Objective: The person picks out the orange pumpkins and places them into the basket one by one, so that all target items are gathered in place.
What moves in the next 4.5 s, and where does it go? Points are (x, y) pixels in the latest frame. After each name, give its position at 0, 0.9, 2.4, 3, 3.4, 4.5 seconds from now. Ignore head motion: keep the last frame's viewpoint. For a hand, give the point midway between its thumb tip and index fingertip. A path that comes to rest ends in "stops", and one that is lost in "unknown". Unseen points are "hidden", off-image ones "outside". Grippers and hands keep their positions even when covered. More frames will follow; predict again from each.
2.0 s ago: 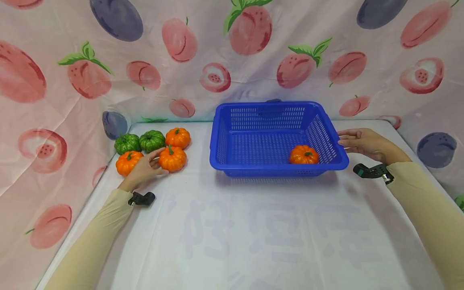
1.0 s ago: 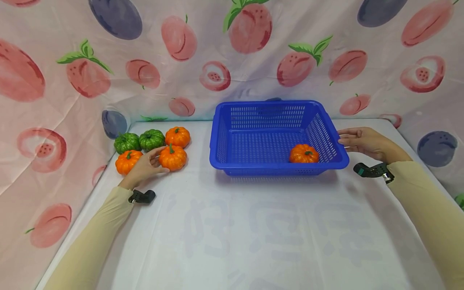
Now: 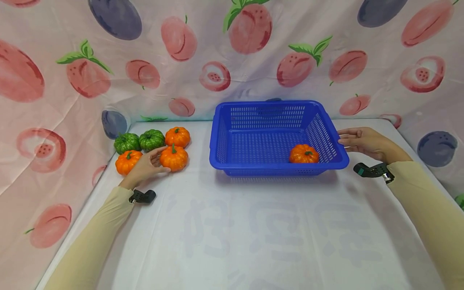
small orange pumpkin: (174, 159) (175, 158) (169, 148) (169, 140) (172, 135) (183, 122)
left hand: (171, 158) (173, 157) (167, 147) (168, 138) (170, 134) (181, 121)

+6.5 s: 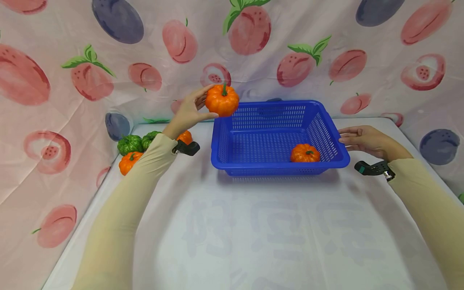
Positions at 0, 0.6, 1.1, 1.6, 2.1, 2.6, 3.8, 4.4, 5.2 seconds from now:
small orange pumpkin: (222, 101) (239, 99) (251, 98) (263, 99) (274, 103) (280, 107) (289, 112) (293, 118) (295, 121)
left hand: (219, 100) (236, 97) (248, 96) (259, 98) (270, 102) (277, 105) (287, 110) (291, 116) (293, 118)

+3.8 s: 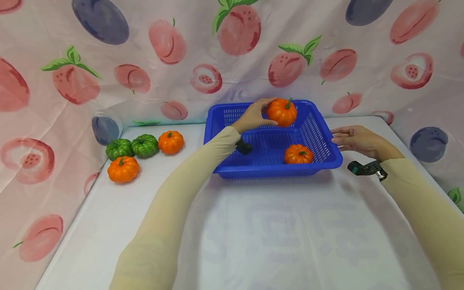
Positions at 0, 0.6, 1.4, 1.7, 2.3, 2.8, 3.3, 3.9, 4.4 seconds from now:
small orange pumpkin: (281, 113) (285, 118) (287, 121) (288, 122) (289, 127) (289, 127) (288, 130) (288, 134) (287, 135)
left hand: (279, 111) (283, 116) (285, 119) (286, 120) (287, 124) (288, 125) (286, 127) (287, 131) (285, 132)

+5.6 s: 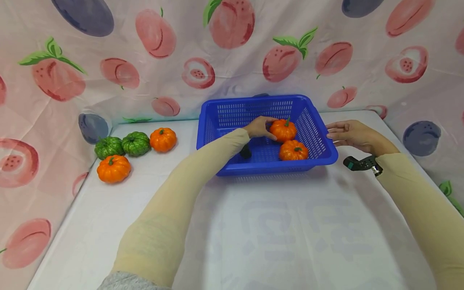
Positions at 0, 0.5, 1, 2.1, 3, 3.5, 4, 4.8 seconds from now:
left hand: (279, 130) (278, 131) (276, 130) (273, 125) (267, 120) (265, 117) (263, 114) (254, 104)

